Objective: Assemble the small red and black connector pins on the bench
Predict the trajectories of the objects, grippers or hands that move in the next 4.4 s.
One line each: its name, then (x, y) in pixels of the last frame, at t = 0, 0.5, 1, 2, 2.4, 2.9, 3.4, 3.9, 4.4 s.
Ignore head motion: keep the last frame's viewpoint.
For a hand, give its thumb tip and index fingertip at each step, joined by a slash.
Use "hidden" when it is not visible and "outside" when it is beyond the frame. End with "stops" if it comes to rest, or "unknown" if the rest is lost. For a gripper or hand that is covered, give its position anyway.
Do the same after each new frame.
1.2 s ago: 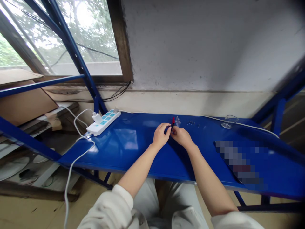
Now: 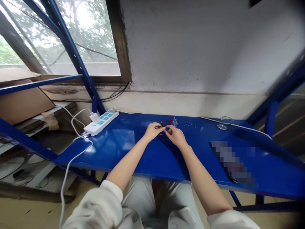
black connector sleeve: (162, 124) (139, 123) stops
left hand: (165, 128)/(163, 129) (140, 126)/(138, 126) (141, 127)/(139, 128) (171, 130)/(172, 121) (169, 129)/(171, 127) (165, 127)/(165, 126) (165, 127)/(165, 126) (165, 127)/(165, 125) (167, 129)/(167, 128)
right hand: (166, 131)/(166, 128) (166, 131)/(165, 129) (169, 129)/(167, 128) (176, 133)/(179, 132) (176, 132)/(178, 131) (175, 130)/(177, 130) (172, 132)/(172, 133) stops

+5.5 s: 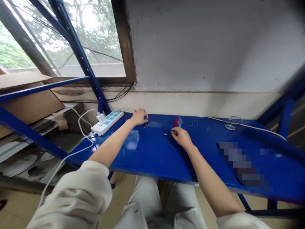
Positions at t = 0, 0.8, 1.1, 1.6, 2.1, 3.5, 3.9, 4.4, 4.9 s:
red connector sleeve: hidden hidden hidden hidden hidden (166, 125) (169, 127) (170, 128) (172, 129)
left hand: (147, 121)/(147, 120) (147, 122)/(147, 122) (148, 123)/(147, 122) (149, 122)/(148, 120) (172, 123)/(175, 117) (164, 125)/(163, 125) (166, 126)/(166, 126) (168, 128)/(170, 127) (170, 130)/(170, 130)
right hand: (173, 132)/(171, 131) (172, 133)/(170, 132) (172, 132)/(170, 132) (173, 132)/(171, 132) (179, 131)/(179, 133) (179, 128)/(179, 129) (174, 131)/(174, 132) stops

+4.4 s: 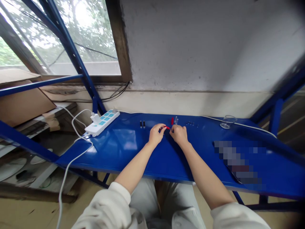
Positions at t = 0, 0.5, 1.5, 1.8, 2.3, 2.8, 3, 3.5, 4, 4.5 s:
red connector sleeve: (167, 128) (168, 129) (148, 124) stops
red connector sleeve: hidden hidden hidden hidden hidden hidden hidden (169, 123) (164, 126) (163, 125)
left hand: (165, 128)/(166, 127) (167, 130)/(167, 129) (147, 121)/(149, 122) (147, 121)/(148, 122) (150, 122)/(150, 119) (170, 128)/(175, 118) (171, 127)/(174, 119) (167, 123)/(168, 122) (162, 127)/(162, 126) (160, 126)/(160, 125)
right hand: (173, 131)/(172, 131) (171, 129)/(170, 130) (168, 131)/(166, 129) (168, 131)/(166, 129) (169, 130)/(167, 129) (174, 130)/(175, 126) (174, 130)/(174, 126) (172, 129)/(173, 125) (172, 128)/(174, 124) (172, 125)/(170, 124)

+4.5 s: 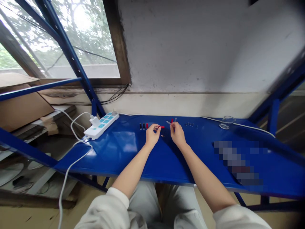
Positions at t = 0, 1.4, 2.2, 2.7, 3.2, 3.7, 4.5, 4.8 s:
red connector sleeve: (163, 127) (162, 126) (166, 128) (155, 119) (151, 125) stops
translucent connector insert: (169, 123) (168, 125) (168, 128) (156, 122) hidden hidden (150, 129) (150, 129)
left hand: (160, 128)/(160, 127) (159, 126)/(159, 126) (164, 129)/(163, 129) (155, 117)/(155, 118) (151, 123)/(152, 124) (150, 124)/(151, 125) (170, 127)/(173, 117) (171, 123)/(172, 121)
right hand: (171, 126)/(170, 126) (173, 124)/(172, 126) (169, 126)/(168, 128) (169, 128)/(165, 126) (167, 129)/(164, 127) (168, 129)/(165, 128) (175, 130)/(175, 130) (176, 130)/(175, 130)

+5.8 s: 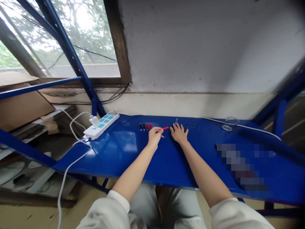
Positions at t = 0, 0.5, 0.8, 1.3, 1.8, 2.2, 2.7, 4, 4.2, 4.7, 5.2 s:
red connector sleeve: (166, 128) (165, 130) (164, 129) (163, 129) (164, 128) (167, 128) (158, 120) (154, 124) stops
translucent connector insert: (176, 121) (176, 121) (173, 122) (169, 127) (170, 128) (169, 128) (159, 122) hidden hidden hidden hidden
left hand: (162, 130)/(162, 130) (163, 130)/(161, 130) (161, 130)/(161, 130) (161, 130)/(160, 129) (161, 129)/(160, 128) (164, 129)/(164, 129) (158, 119)/(158, 120) (155, 119)/(156, 119) (158, 128)/(159, 132) (161, 132)/(161, 136) (161, 132)/(161, 136)
right hand: (172, 128)/(173, 124) (174, 127)/(174, 124) (176, 125)/(175, 124) (174, 124)/(173, 126) (174, 125)/(174, 127) (171, 126)/(170, 128) (170, 128)/(168, 127) (169, 129)/(167, 129) stops

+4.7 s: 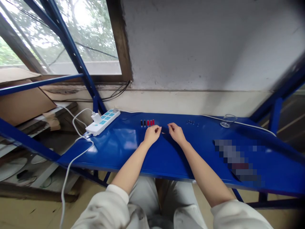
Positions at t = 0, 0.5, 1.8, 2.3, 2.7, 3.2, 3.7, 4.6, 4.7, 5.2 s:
red connector sleeve: (153, 122) (153, 122) hidden (164, 124) (165, 124) (163, 124) (161, 128) (166, 125) (170, 122) (175, 118)
translucent connector insert: hidden hidden hidden (167, 124) (168, 124) (167, 125) (160, 124) hidden hidden hidden
left hand: (161, 128)/(161, 132) (161, 128)/(161, 132) (156, 125)/(153, 117) (161, 124)/(162, 122) (163, 125)/(162, 123) (160, 123)/(160, 124) (160, 124)/(160, 125) (160, 126)/(162, 126) (160, 126)/(163, 128) (164, 130)/(165, 134)
right hand: (170, 126)/(167, 126) (170, 127)/(167, 126) (168, 127)/(166, 126) (169, 124)/(167, 128) (171, 122)/(169, 129) (171, 122)/(170, 130) (163, 128)/(163, 129) (165, 128)/(166, 129) (168, 124)/(170, 125) (174, 120)/(175, 121)

